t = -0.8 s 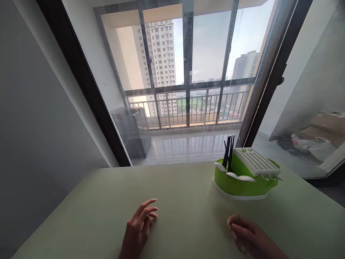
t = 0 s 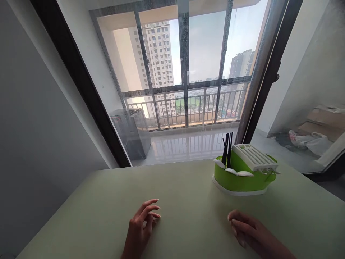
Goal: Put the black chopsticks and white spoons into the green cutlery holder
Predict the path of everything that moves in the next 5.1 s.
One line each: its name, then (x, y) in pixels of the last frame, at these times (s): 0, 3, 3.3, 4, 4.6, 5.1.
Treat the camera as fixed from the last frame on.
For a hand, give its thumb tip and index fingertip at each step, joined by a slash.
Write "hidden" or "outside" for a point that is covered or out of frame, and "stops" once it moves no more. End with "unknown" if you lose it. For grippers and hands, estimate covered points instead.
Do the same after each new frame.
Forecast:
green cutlery holder: (246, 173) hidden (230, 176) (217, 187) (203, 199) (199, 198)
bunch of black chopsticks: (227, 150) hidden (213, 153) (199, 164) (182, 176) (182, 174)
bunch of white spoons: (232, 170) hidden (214, 173) (196, 186) (173, 203) (172, 199)
left hand: (153, 212)/(160, 212) (155, 209)/(160, 206) (156, 211)/(161, 209) (156, 209)/(161, 207) (157, 208)/(160, 205) (166, 166)/(162, 162)

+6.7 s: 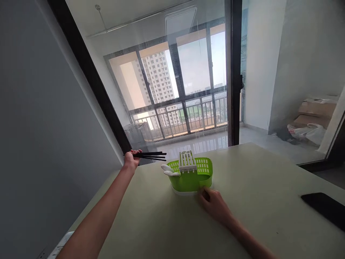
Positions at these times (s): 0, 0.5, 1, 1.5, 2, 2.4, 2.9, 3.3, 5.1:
bunch of black chopsticks: (149, 155) (135, 187) (118, 225) (119, 231) (120, 230) (119, 230) (116, 233) stops
bunch of white spoons: (169, 170) (169, 170) (169, 170) (169, 170) (169, 170) (169, 170) (169, 170) (170, 171) (176, 167)

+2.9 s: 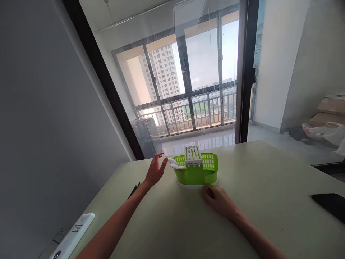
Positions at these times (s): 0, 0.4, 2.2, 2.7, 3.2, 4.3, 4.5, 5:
bunch of white spoons: (175, 164) (176, 164) (182, 160) (178, 157) (167, 148) (163, 149) (162, 149) (146, 188)
left hand: (166, 158)/(165, 154) (172, 157)/(175, 158) (186, 165)/(184, 164) (179, 152)/(173, 155) (166, 140)/(159, 150) unknown

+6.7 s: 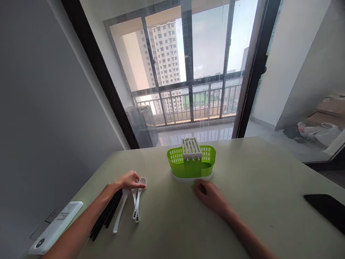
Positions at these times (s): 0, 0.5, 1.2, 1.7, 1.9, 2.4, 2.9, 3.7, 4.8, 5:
green cutlery holder: (191, 161) (191, 161) (191, 161) (191, 161) (191, 161) (191, 161) (191, 161) (185, 161) (146, 157) (143, 158)
bunch of white spoons: (132, 201) (133, 198) (135, 195) (135, 202) stops
left hand: (147, 187)/(133, 185) (148, 182)/(134, 184) (148, 177)/(139, 181) (145, 171)/(139, 172) (151, 169)/(149, 165) (174, 173)/(166, 165) (175, 176)/(168, 168) (178, 184)/(166, 168) unknown
right hand: (197, 187)/(200, 193) (196, 187)/(198, 192) (195, 189)/(195, 195) (195, 190)/(196, 197) (195, 189)/(197, 195) (202, 181)/(202, 183) (207, 183)/(216, 167) (196, 189)/(196, 169) (163, 176)/(154, 160) (158, 179)/(150, 162)

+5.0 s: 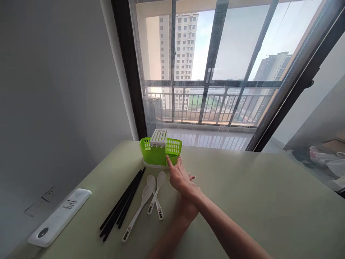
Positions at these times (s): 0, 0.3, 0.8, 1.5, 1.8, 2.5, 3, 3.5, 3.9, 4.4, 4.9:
left hand: (197, 189)/(195, 176) (198, 186)/(196, 179) (194, 179)/(203, 183) (199, 180)/(201, 190) stops
right hand: (175, 178)/(167, 157) (179, 175)/(174, 156) (192, 184)/(194, 192) stops

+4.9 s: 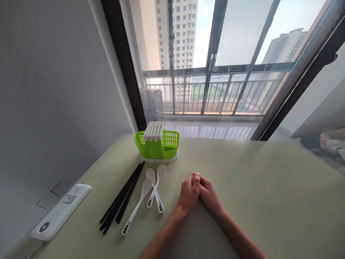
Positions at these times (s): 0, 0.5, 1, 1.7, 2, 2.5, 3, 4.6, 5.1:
left hand: (198, 174)/(202, 183) (198, 174)/(202, 183) (194, 171)/(196, 184) (199, 174)/(207, 184) (204, 175)/(211, 176) (157, 184)/(156, 174) (126, 197)/(110, 181) unknown
right hand: (192, 178)/(192, 185) (191, 178)/(192, 186) (194, 182)/(197, 185) (201, 178)/(205, 181) (206, 175)/(211, 180) (206, 178)/(210, 179) (206, 178)/(209, 179) (203, 179)/(206, 180) (202, 180)/(205, 180)

